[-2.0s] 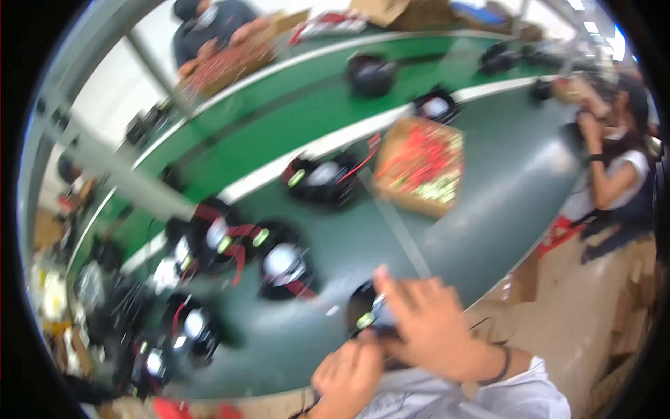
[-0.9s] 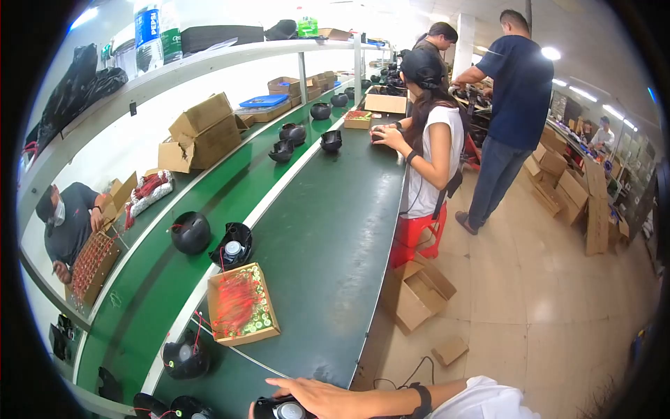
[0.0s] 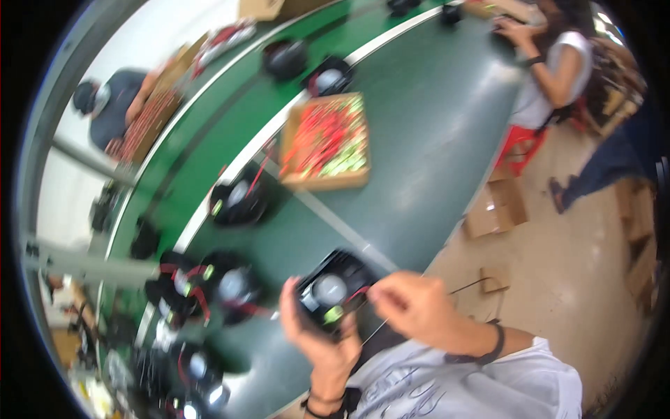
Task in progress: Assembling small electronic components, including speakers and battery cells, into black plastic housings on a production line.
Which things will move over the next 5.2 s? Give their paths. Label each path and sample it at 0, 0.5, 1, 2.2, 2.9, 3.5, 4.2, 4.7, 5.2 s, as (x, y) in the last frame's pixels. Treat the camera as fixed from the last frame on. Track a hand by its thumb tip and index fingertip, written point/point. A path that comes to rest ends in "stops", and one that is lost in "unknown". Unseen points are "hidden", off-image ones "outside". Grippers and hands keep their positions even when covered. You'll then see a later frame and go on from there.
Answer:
black housing half with speaker: (333, 293) (324, 315) (270, 340) (315, 342) (334, 290) (320, 277) (329, 294) (322, 303) (326, 302)
black plastic cover shell: (143, 239) (143, 239) (143, 239) (169, 203) (377, 280) (348, 282) (368, 297) (360, 294) (360, 294)
left hand: (349, 311)/(283, 293) (357, 335)/(267, 340) (246, 387)/(239, 354) (309, 336)/(292, 310) (343, 286)/(331, 248) (322, 286)/(320, 259) (335, 287)/(331, 253) (304, 289)/(323, 256) (294, 284)/(328, 261)
right hand: (372, 299)/(378, 293) (360, 316)/(365, 314) (329, 372)/(315, 371) (204, 204)/(195, 147) (361, 276)/(351, 239) (334, 278)/(331, 256) (363, 250)/(344, 253) (360, 259)/(341, 260) (358, 267)/(342, 260)

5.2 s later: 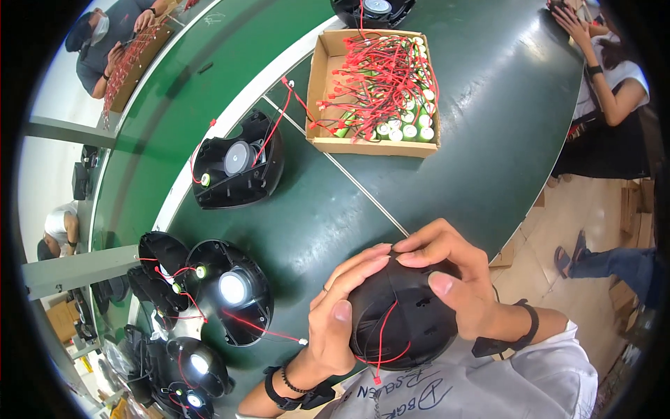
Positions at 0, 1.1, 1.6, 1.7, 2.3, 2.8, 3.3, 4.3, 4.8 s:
black housing half with speaker: (375, 314) (362, 304) (377, 326) (376, 328) (193, 66) (248, 30) stops
black plastic cover shell: (421, 310) (392, 286) (411, 317) (408, 319) (192, 57) (248, 30) stops
black housing half with speaker: (232, 289) (232, 289) (232, 289) (232, 289) (232, 289) (232, 289) (232, 289) (220, 274) (239, 305)
black housing half with speaker: (164, 270) (164, 270) (164, 270) (164, 270) (164, 270) (164, 270) (164, 270) (169, 241) (197, 246)
black housing half with speaker: hidden hidden hidden hidden (106, 244) (106, 244) (123, 231) (338, 296) (338, 296)
left hand: (341, 302)/(381, 256) (410, 350)/(340, 260) (405, 388)/(362, 290) (408, 392)/(357, 297) (362, 362)/(334, 297) (348, 360)/(333, 329) (324, 361)/(317, 342) (215, 263)/(195, 235) (229, 277)/(209, 253)
right hand: (431, 282)/(404, 262) (397, 379)/(395, 248) (402, 382)/(427, 302) (406, 389)/(423, 315) (189, 99)/(168, 33) (190, 84)/(178, 24) (139, 225)/(136, 207) (303, 219)/(266, 157) (283, 155)/(257, 143)

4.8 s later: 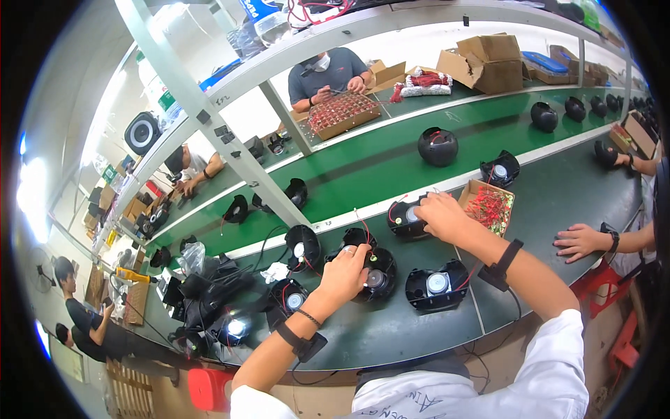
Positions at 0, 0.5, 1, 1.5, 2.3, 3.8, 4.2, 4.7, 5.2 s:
black housing half with speaker: (411, 217) (576, 173) (520, 160) (520, 160) (520, 160) (520, 160) hidden hidden hidden
black housing half with speaker: (375, 274) (478, 202) (559, 202) (542, 195) (542, 195) (542, 195) hidden hidden hidden
black housing half with speaker: (356, 244) (440, 175) hidden hidden hidden hidden hidden hidden hidden
black housing half with speaker: (290, 300) (290, 300) (290, 300) (290, 300) (347, 298) (371, 271) stops
green battery with red wire: hidden hidden hidden hidden hidden hidden hidden (515, 235) (510, 269)
left hand: (363, 270)/(365, 250) (463, 194)/(469, 163) (552, 195)/(551, 182) (333, 280)/(315, 234) (371, 320)/(333, 272) (436, 307)/(414, 266) (438, 311)/(421, 269) (430, 313)/(416, 270) (444, 310)/(427, 266)
right hand: (429, 229)/(421, 216) (571, 199)/(578, 188) (576, 247)/(583, 232) (533, 265)/(540, 253) (500, 264)/(505, 251) (508, 241)/(509, 229) (510, 239)/(509, 220) (523, 229)/(527, 218) (514, 276)/(530, 255)

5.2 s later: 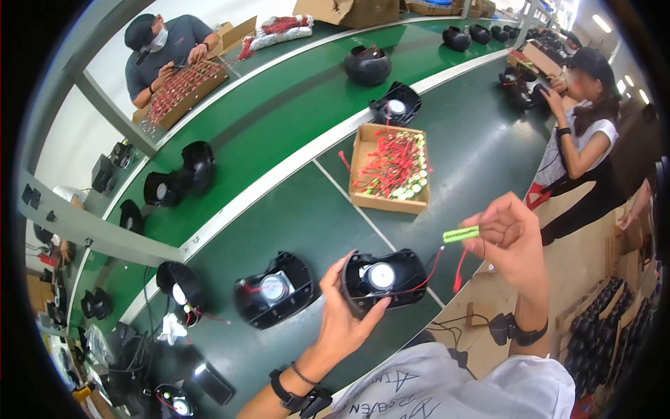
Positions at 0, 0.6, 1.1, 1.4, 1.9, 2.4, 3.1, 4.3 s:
black housing half with speaker: (383, 280) (383, 282) (389, 280) (385, 283) (496, 122) stops
black housing half with speaker: (274, 289) (274, 289) (274, 289) (274, 289) (274, 289) (321, 291) (370, 276) (362, 279)
green battery with red wire: (461, 234) (376, 291) (375, 301) (367, 292) hidden hidden hidden hidden
green battery with red wire: hidden hidden hidden hidden hidden hidden (464, 159) (480, 195)
green battery with red wire: hidden hidden hidden hidden hidden hidden (425, 192) (405, 244)
left hand: (387, 302)/(343, 258) (386, 308)/(345, 258) (389, 312)/(357, 262) (387, 308)/(346, 257) (285, 325)/(213, 275) (326, 318)/(282, 270) (374, 301)/(332, 250) (362, 306)/(321, 257)
right hand: (468, 241)/(483, 211) (388, 299)/(389, 282) (384, 328)/(378, 304) (401, 314)/(383, 276) (493, 142)/(508, 117) (426, 194)/(429, 186) (451, 167)/(451, 151) (488, 218)/(485, 204)

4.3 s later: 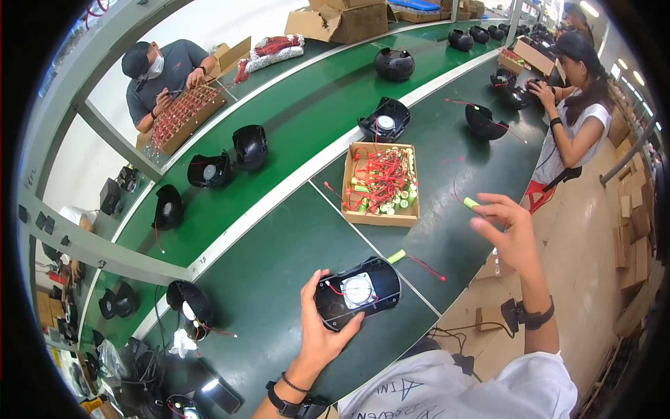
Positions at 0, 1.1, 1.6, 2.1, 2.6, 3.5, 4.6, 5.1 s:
black housing half with speaker: (358, 292) (368, 293) (372, 292) (371, 297) (482, 158) (477, 143) stops
black housing half with speaker: (209, 170) (209, 170) (209, 170) (209, 170) (209, 170) (303, 269) (341, 295) (337, 298)
green battery with red wire: (472, 203) (360, 310) (357, 316) (355, 315) hidden hidden hidden hidden
green battery with red wire: (396, 257) (396, 257) (396, 257) (396, 257) (396, 257) (398, 253) (337, 315) (334, 315)
left hand: (360, 317)/(318, 272) (371, 321)/(332, 271) (373, 325)/(338, 274) (379, 322)/(338, 276) (364, 239)/(333, 192) (286, 274)/(280, 238) (348, 328)/(308, 277) (345, 329)/(305, 278)
right hand: (482, 225)/(477, 212) (364, 316)/(359, 301) (363, 321)/(361, 315) (388, 319)/(386, 284) (499, 168)/(495, 155) (412, 260)/(399, 246) (343, 323)/(340, 317) (350, 334)/(334, 319)

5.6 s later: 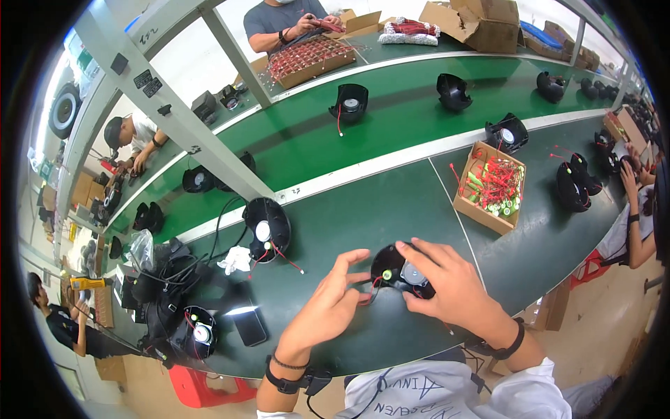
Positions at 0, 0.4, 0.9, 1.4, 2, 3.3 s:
black housing half with speaker: (403, 270) (408, 268) (413, 263) (426, 262) (441, 265) (376, 247)
green battery with red wire: (387, 274) (390, 269) (393, 265) (400, 260) (414, 267) (347, 237)
left hand: (365, 298)/(370, 253) (380, 283)/(372, 276) (393, 289)/(390, 281) (395, 278)/(391, 278) (413, 286)/(400, 236) (340, 247)/(350, 237)
right hand: (409, 298)/(400, 247) (408, 293)/(408, 242) (413, 290)/(416, 237) (415, 287)/(426, 236) (435, 295)/(440, 236) (402, 293)/(398, 284)

